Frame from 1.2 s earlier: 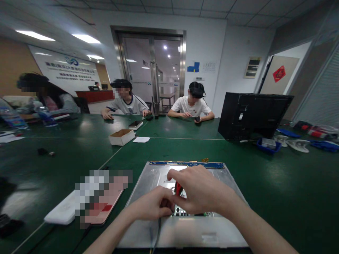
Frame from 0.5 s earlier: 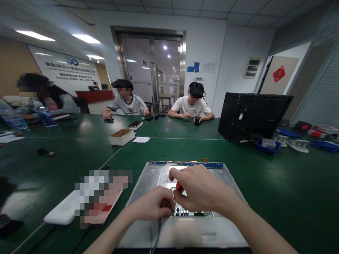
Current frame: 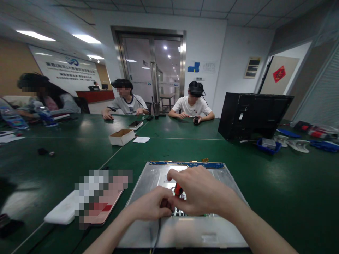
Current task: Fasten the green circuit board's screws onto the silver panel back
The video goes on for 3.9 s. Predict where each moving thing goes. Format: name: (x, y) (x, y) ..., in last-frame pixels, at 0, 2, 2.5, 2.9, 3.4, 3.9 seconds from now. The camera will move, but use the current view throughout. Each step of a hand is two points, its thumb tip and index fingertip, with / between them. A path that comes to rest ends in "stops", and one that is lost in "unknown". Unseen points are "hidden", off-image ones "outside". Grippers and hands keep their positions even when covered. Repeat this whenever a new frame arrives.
right hand: (172, 198)/(171, 185) (175, 196)/(173, 189) (173, 208)/(174, 196) (174, 205)/(174, 192) (173, 199)/(173, 190) (172, 194)/(175, 187)

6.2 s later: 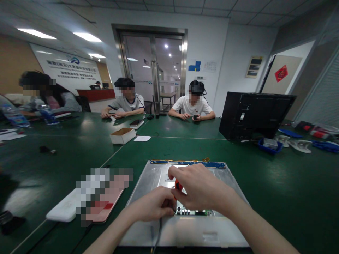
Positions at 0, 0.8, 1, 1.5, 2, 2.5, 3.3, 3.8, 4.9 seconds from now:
orange and black screwdriver: (178, 188) (178, 187) (179, 187) (180, 186) (191, 171) (213, 165) (220, 168) (222, 165) (221, 165)
left hand: (173, 216)/(173, 215) (171, 216)/(173, 216) (171, 216)/(173, 217) (171, 216)/(173, 214) (168, 196)/(170, 196) (172, 178)/(174, 175) (178, 173)/(178, 173) (198, 180)/(203, 183) (202, 186)/(202, 191)
right hand: (176, 191)/(173, 183) (171, 191)/(174, 181) (170, 192)/(174, 182) (173, 190)/(174, 181) (187, 173)/(189, 168) (216, 159)/(215, 166) (225, 164)/(222, 169) (228, 162)/(224, 166) (227, 162)/(224, 166)

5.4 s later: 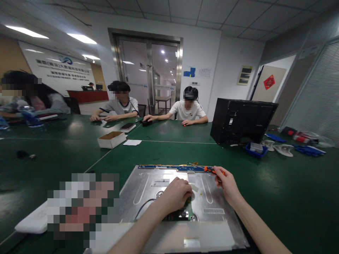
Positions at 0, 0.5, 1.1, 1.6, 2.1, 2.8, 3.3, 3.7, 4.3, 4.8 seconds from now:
orange and black screwdriver: (208, 169) (206, 160) (198, 169) (192, 171) (192, 173) stops
right hand: (213, 167)/(211, 170) (209, 159)/(213, 157) (198, 169)/(196, 164) (192, 172)/(190, 167) (192, 174)/(191, 169) (190, 175)/(192, 170) (191, 175)/(191, 171) (194, 176)/(191, 172) (193, 174)/(191, 169) (196, 173)/(192, 170)

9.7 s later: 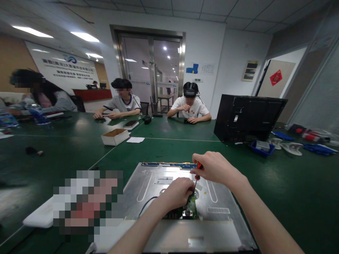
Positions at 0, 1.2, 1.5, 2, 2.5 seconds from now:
right hand: (193, 172)/(196, 167) (199, 176)/(193, 169) (196, 172)/(196, 166) (198, 172)/(196, 166) (203, 172)/(200, 168)

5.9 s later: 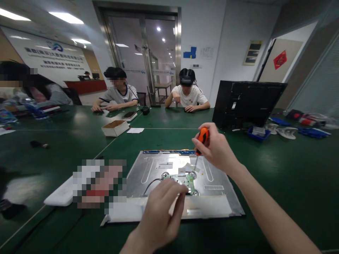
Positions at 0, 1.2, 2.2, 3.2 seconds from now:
orange and black screwdriver: (200, 146) (197, 151) (195, 154) (193, 158)
left hand: (184, 186)/(188, 184) (179, 167)/(180, 167) (171, 165)/(173, 163) (188, 177)/(189, 179)
right hand: (195, 141)/(200, 133) (193, 150)/(196, 146) (192, 155)/(195, 151) (191, 159)/(192, 154)

